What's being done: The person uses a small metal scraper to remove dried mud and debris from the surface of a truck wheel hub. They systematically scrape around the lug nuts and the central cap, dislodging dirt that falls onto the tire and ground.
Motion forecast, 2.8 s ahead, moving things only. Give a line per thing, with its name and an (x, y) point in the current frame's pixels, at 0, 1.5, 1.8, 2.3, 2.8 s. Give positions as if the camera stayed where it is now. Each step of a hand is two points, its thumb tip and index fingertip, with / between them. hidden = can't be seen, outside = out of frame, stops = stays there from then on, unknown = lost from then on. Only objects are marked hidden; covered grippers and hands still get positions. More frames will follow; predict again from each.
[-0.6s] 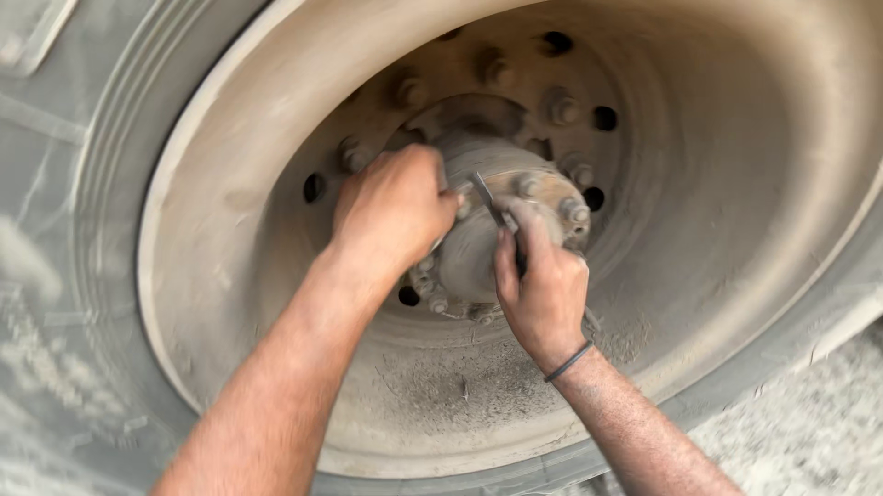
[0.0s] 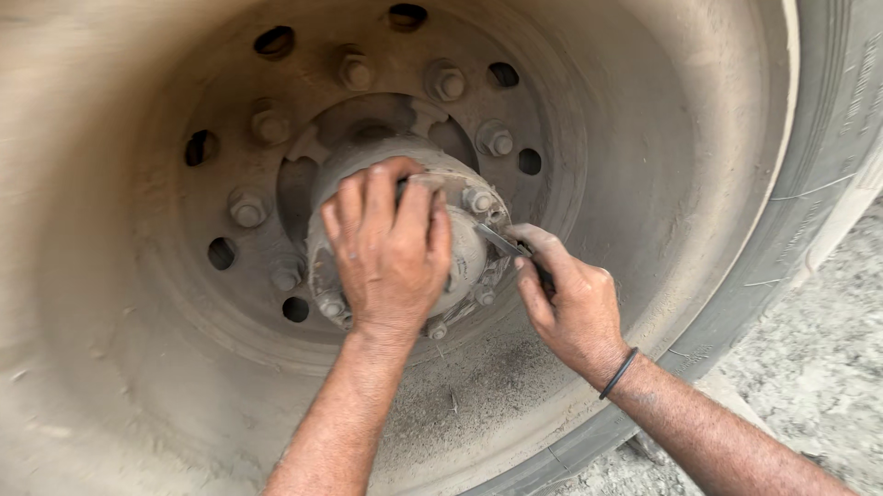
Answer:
small metal scraper: (512, 249) (503, 271) (498, 285) (498, 286) (494, 268)
left hand: (440, 193)/(429, 184) (430, 182)/(422, 180) (428, 181)/(418, 180) (431, 178)/(415, 184) (423, 184)/(410, 188)
right hand: (526, 264)/(522, 234) (510, 291)/(491, 268) (512, 305)/(492, 282) (507, 296)/(489, 277) (502, 274)/(492, 247)

